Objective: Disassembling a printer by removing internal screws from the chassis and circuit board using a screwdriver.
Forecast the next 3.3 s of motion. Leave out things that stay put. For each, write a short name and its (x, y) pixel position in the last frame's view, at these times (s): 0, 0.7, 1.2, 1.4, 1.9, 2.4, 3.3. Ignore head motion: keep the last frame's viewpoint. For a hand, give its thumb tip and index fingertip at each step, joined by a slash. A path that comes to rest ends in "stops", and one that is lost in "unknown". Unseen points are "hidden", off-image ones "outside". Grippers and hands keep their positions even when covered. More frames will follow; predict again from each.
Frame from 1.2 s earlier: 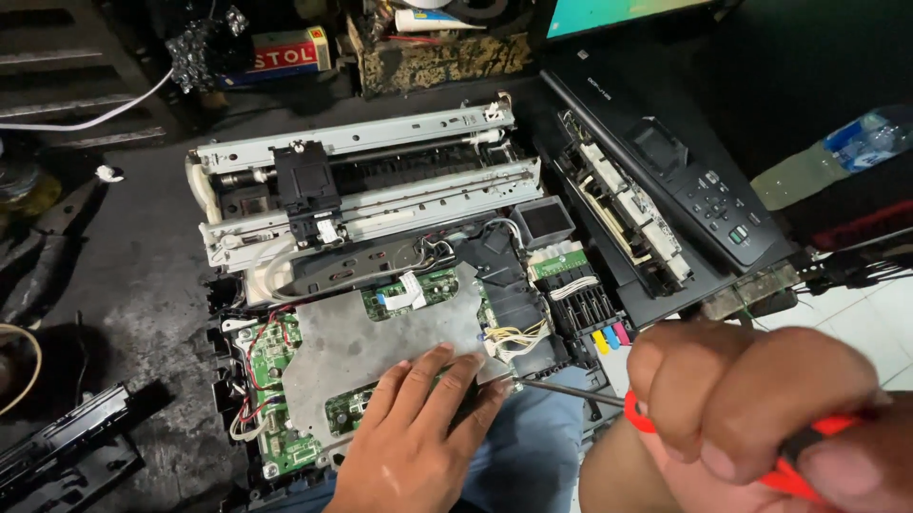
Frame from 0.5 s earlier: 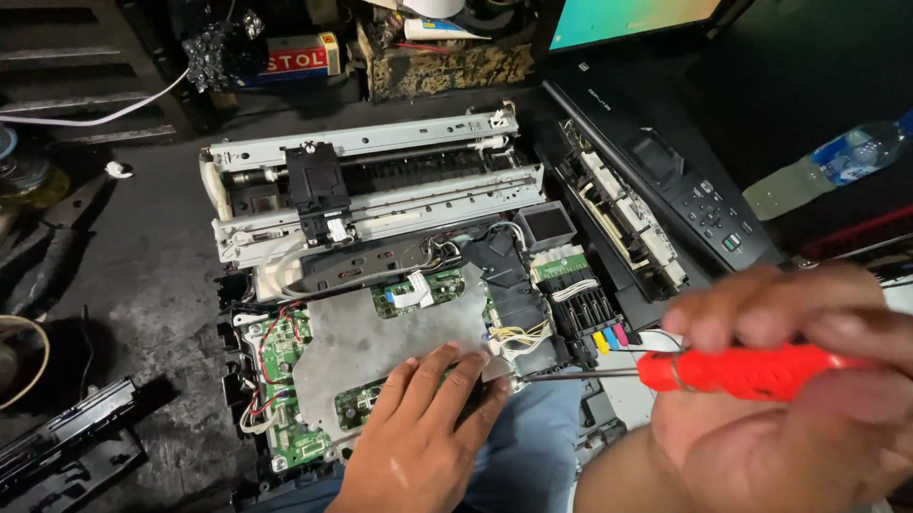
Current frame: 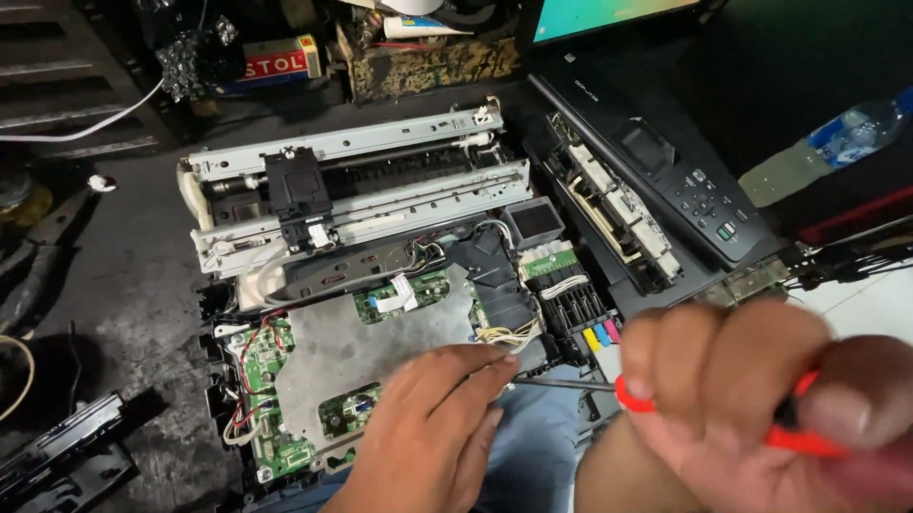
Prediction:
red and black screwdriver: (636, 393) (649, 381) (635, 337) (633, 349) (662, 345) (716, 341) (695, 416)
left hand: (498, 407)/(515, 363) (578, 384)/(563, 379) (551, 380)/(586, 355) (566, 377)/(543, 380) (531, 365)/(550, 369) (528, 382)/(560, 369) (466, 383)/(482, 403)
right hand: (902, 460)/(831, 434) (889, 387)/(704, 263) (806, 317)/(676, 261) (692, 420)/(664, 238) (878, 404)/(677, 293) (900, 318)/(778, 314) outside/(813, 358)

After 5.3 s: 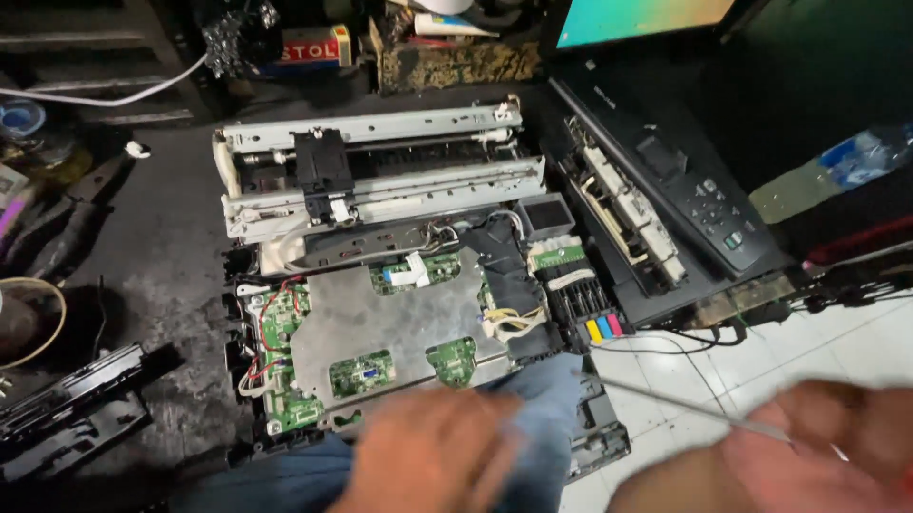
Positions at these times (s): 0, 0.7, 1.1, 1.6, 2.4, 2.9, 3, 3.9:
red and black screwdriver: (778, 435) (694, 292) (704, 296) (710, 300) (653, 285) (634, 305) (633, 307) (654, 320)
left hand: (528, 450)/(518, 411) (494, 387)/(480, 326) (496, 383)/(481, 318) (496, 386)/(480, 334) (496, 382)/(489, 339) (494, 386)/(493, 342) (496, 385)/(493, 342) (514, 390)/(493, 337)
right hand: (852, 447)/(856, 435) (823, 306)/(730, 248) (825, 318)/(768, 250) (814, 308)/(804, 234) (737, 232)/(811, 180) (748, 269)/(742, 236) (793, 265)/(738, 244) (797, 330)/(745, 251)

